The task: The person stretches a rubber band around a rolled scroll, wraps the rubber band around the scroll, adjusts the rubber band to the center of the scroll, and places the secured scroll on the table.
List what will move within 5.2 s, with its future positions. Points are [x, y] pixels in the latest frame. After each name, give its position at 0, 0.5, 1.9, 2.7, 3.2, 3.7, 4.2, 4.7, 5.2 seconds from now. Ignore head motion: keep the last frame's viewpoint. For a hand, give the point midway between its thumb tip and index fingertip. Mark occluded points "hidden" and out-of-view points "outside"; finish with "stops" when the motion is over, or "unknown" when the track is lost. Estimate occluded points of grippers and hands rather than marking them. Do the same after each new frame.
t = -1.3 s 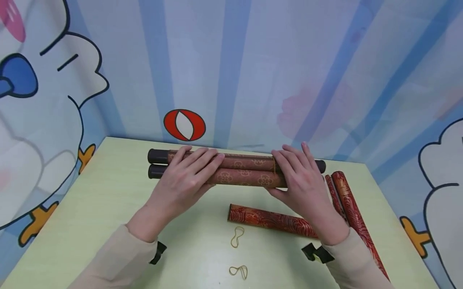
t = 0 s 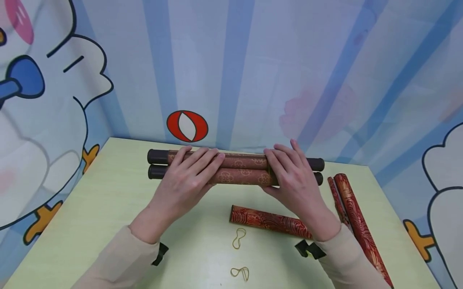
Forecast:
yellow rubber band: [268, 167] [266, 167] [260, 169] [256, 171] [256, 170] [252, 168] [252, 168] [252, 168] [244, 168]
right hand: [260, 168] [263, 171] [252, 170] [248, 172] [248, 172] [252, 172] [245, 170] [247, 171] [237, 170]

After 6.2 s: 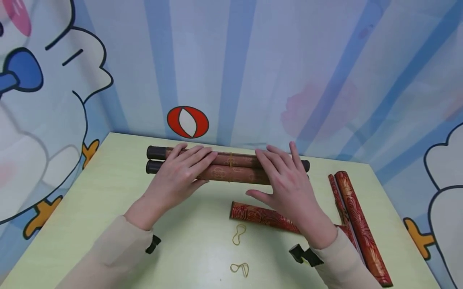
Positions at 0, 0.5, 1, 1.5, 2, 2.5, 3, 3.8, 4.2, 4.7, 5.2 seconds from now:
brown patterned scroll with black ends: [229, 166] [212, 164] [209, 158] stops
yellow rubber band: [231, 165] [214, 165] hidden hidden hidden hidden hidden hidden hidden hidden hidden
left hand: [213, 166] [203, 164] [202, 158] [204, 158] [203, 158] [202, 157] [205, 162] [226, 199] [233, 219] [240, 234] [237, 241]
right hand: [249, 171] [247, 188] [252, 202] [255, 207] [255, 211] [255, 209] [255, 205] unknown

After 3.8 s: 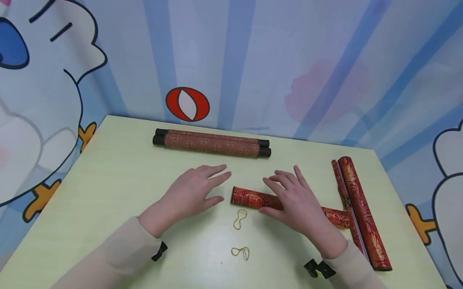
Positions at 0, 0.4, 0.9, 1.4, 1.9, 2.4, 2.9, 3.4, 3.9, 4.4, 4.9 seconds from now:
yellow rubber band: [239, 219] [239, 219] [239, 219] [239, 219] [239, 219] [245, 216] [245, 220] [245, 225] [256, 201] [261, 197] [263, 194]
left hand: [226, 184] [234, 204] [240, 218] [237, 225] [236, 223] [240, 219] [240, 216] [243, 216] [253, 195] [257, 189] [255, 188]

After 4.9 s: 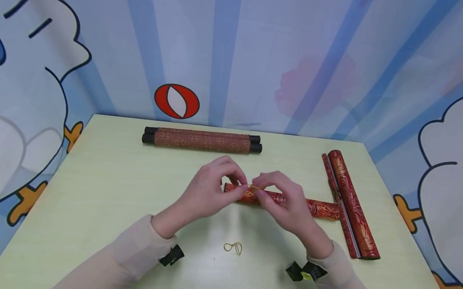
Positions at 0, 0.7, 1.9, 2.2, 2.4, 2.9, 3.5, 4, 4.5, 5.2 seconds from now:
yellow rubber band: [252, 189] [253, 188] [248, 185] [247, 183] [246, 181] [243, 181] [240, 169] [232, 164] [221, 163] [218, 166]
left hand: [245, 184] [245, 185] [244, 174] [241, 167] [243, 167] [242, 173] [246, 160] [240, 157] [230, 157] [226, 161]
right hand: [252, 185] [263, 184] [252, 193] [248, 192] [245, 194] [245, 191] [245, 187] [250, 191] [275, 195] [280, 198]

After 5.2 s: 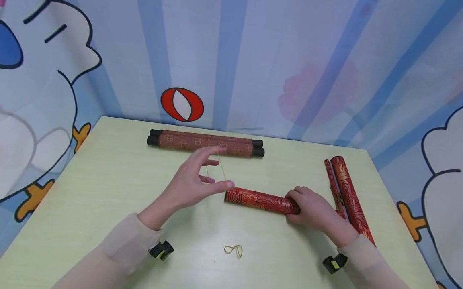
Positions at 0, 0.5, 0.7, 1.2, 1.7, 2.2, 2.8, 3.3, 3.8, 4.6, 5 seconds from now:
red and gold rolled scroll: [285, 206] [284, 202] [286, 195] [282, 180] [279, 170] [275, 164] [276, 162] [276, 164] [273, 163] [270, 159] [267, 158]
yellow rubber band: [221, 168] [218, 171] [218, 171] [214, 171] [214, 169] [214, 166] [217, 165] [222, 164] [231, 164] [230, 155] [230, 154]
right hand: [282, 203] [284, 199] [285, 192] [286, 179] [283, 168] [276, 160] [277, 159] [277, 159] [276, 160] [272, 156] [270, 156]

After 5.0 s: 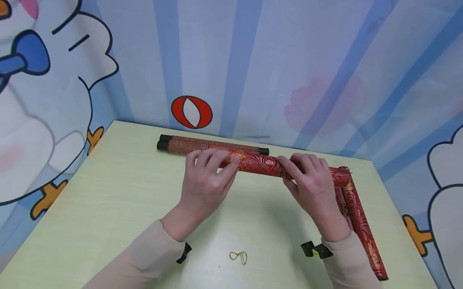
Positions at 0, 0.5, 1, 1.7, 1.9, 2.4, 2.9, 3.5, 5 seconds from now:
red and gold rolled scroll: [278, 167] [277, 166] [273, 167] [274, 163] [274, 161] [275, 159] [273, 164] [267, 168] [265, 177]
yellow rubber band: [239, 161] [241, 162] [244, 170] [240, 161] [240, 161] [239, 162] [227, 158] [217, 159] [222, 176]
left hand: [237, 162] [238, 171] [245, 196] [241, 171] [233, 166] [233, 164] [228, 164] [218, 155] [221, 169]
right hand: [277, 164] [276, 163] [271, 164] [273, 162] [273, 161] [274, 160] [272, 164] [267, 168] [265, 173]

